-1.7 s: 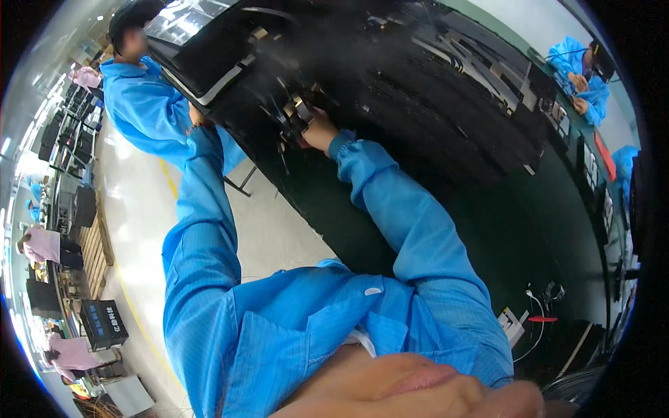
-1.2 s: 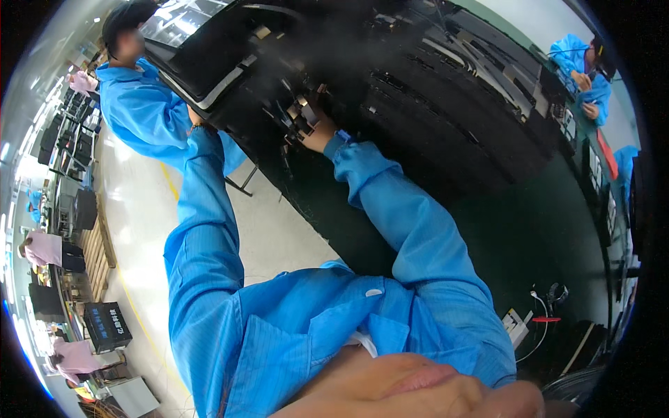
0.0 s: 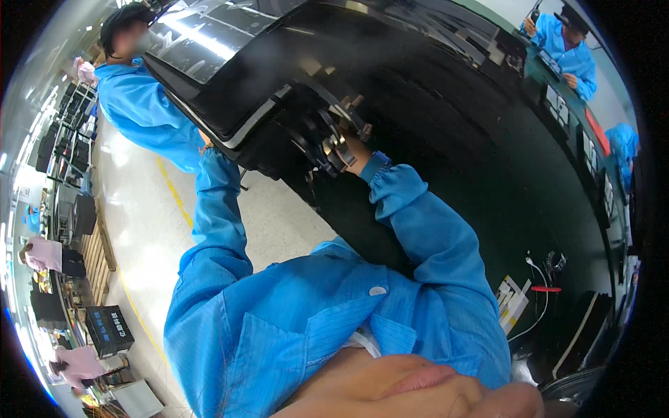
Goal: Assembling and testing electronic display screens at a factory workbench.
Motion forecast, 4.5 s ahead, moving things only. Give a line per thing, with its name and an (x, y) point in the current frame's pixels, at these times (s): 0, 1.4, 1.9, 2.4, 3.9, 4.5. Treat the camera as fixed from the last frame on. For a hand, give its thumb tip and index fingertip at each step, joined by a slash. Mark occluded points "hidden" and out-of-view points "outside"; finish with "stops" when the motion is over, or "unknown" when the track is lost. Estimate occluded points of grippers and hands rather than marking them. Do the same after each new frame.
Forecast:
stack of black display panels: (251, 110) (337, 103) stops
display panel with flex cables: (204, 37) (291, 47) (500, 184) (573, 298) (471, 259) (469, 252)
right hand: (328, 140)/(325, 135) (441, 27)/(417, 75) unknown

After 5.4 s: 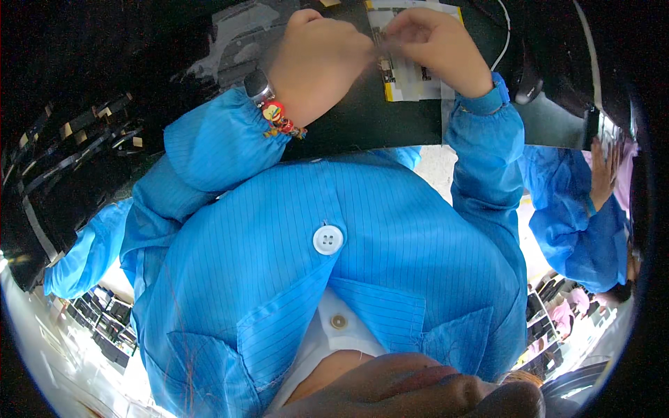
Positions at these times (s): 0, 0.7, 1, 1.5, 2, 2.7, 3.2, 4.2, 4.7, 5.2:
display panel with flex cables: (251, 47) (268, 64) (273, 82) (262, 60) (262, 60) (262, 60) (262, 60) (262, 60) (237, 87) (230, 80)
left hand: (366, 59)/(362, 51) (281, 4)/outside (293, 25)/outside (362, 49)/(367, 31) (357, 44)/(364, 29) (364, 46)/(367, 37) (368, 44)/(365, 42) (168, 148)/(153, 130) (172, 150)/(161, 124) (132, 160)/(134, 138)
right hand: (393, 42)/(388, 32) (376, 29)/(385, 19) (368, 12)/(371, 2) (390, 34)/(394, 42) unknown

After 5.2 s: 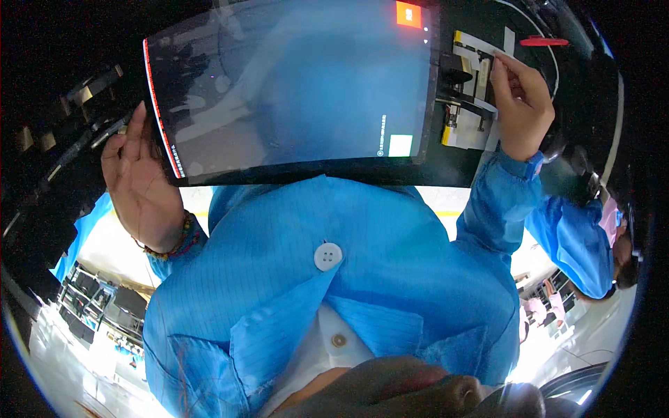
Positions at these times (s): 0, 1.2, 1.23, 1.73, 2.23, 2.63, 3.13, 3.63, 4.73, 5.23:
display panel with flex cables: (293, 89) (290, 118) (290, 118) (290, 118) (290, 118) (290, 118) (290, 118) (311, 85) (350, 89) (322, 75)
left hand: (118, 160)/(120, 130) (107, 141)/(119, 98) (106, 137)/(121, 94) (123, 92)/(124, 62) (133, 113)/(118, 82) (191, 131)/(155, 95) (249, 159)/(197, 93) (245, 141)/(193, 70) (194, 124)/(200, 73) (198, 111)/(221, 72)
right hand: (496, 66)/(500, 55) (494, 48)/(487, 36) (495, 48)/(488, 37) (496, 45)/(490, 37) (491, 56)/(488, 39) (463, 87)/(479, 56) (443, 73)/(467, 41) (470, 68)/(494, 37) unknown

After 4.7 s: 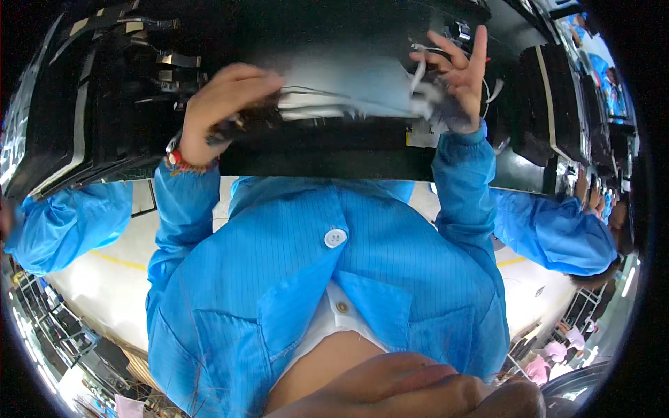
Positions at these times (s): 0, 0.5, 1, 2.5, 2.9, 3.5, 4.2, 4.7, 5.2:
display panel with flex cables: (340, 94) (325, 102) (310, 93) (319, 102) (336, 78) outside hidden hidden hidden
display panel with flex cables: (21, 115) (21, 115) (21, 115) (21, 115) (21, 115) (21, 115) (45, 102) (26, 127) (311, 96)
red pry stick: hidden (468, 65) (527, 109) (471, 70) (477, 91) stops
left hand: (257, 107)/(273, 76) (251, 114)/(270, 92) (373, 117)/(377, 90) (278, 157)/(239, 103) (286, 138)/(244, 84) (244, 146)/(230, 101) unknown
right hand: (423, 76)/(475, 29) (486, 65)/(475, 50) (504, 81)/(494, 75) (452, 97)/(454, 80) (403, 108)/(427, 84) outside outside unknown

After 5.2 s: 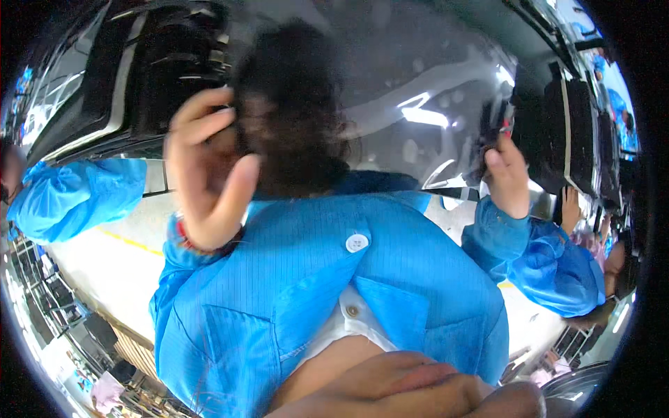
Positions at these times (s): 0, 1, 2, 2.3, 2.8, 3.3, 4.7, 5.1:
display panel with flex cables: (366, 104) (359, 106) (356, 94) stops
left hand: (243, 159)/(214, 109) (392, 166)/(424, 149) (423, 129)/(424, 122) (419, 127)/(417, 121) (417, 127)/(416, 120) (424, 128)/(421, 122) (432, 112)/(437, 95) (433, 108)/(428, 104)
right hand: (484, 152)/(475, 130) (451, 109)/(449, 110) (455, 125)/(453, 119) (453, 125)/(450, 118) (442, 129)/(445, 119) (441, 129)/(445, 119) (448, 112)/(445, 106) (452, 117)/(454, 110)

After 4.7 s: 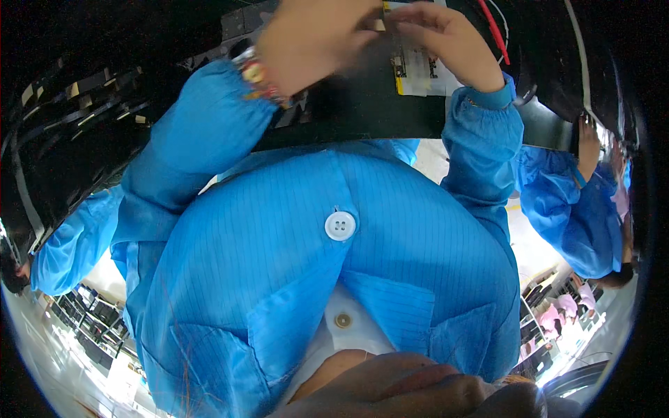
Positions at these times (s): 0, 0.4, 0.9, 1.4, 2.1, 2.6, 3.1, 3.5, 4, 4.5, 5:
display panel with flex cables: (256, 50) (264, 45) (264, 45) (264, 45) (264, 45) (264, 45) (264, 45) (264, 45) (264, 45) (248, 79) (265, 81)
left hand: (372, 32)/(375, 7) (374, 26)/(367, 22) (371, 37)/(363, 38) (373, 41)/(363, 38) (377, 39)/(366, 41) (378, 36)/(370, 40) (380, 36)/(374, 38) (347, 56)/(362, 26) (172, 136)/(159, 121) (180, 133)/(158, 116) (193, 131)/(164, 108)
right hand: (401, 26)/(397, 19) (412, 31)/(414, 22) (406, 40)/(403, 28) (407, 37)/(406, 30) (407, 36)/(406, 28) (407, 37)/(406, 29) (406, 41)/(406, 31) (397, 38)/(401, 28) (435, 23)/(431, 13) (436, 25)/(435, 15) (441, 26)/(440, 14)

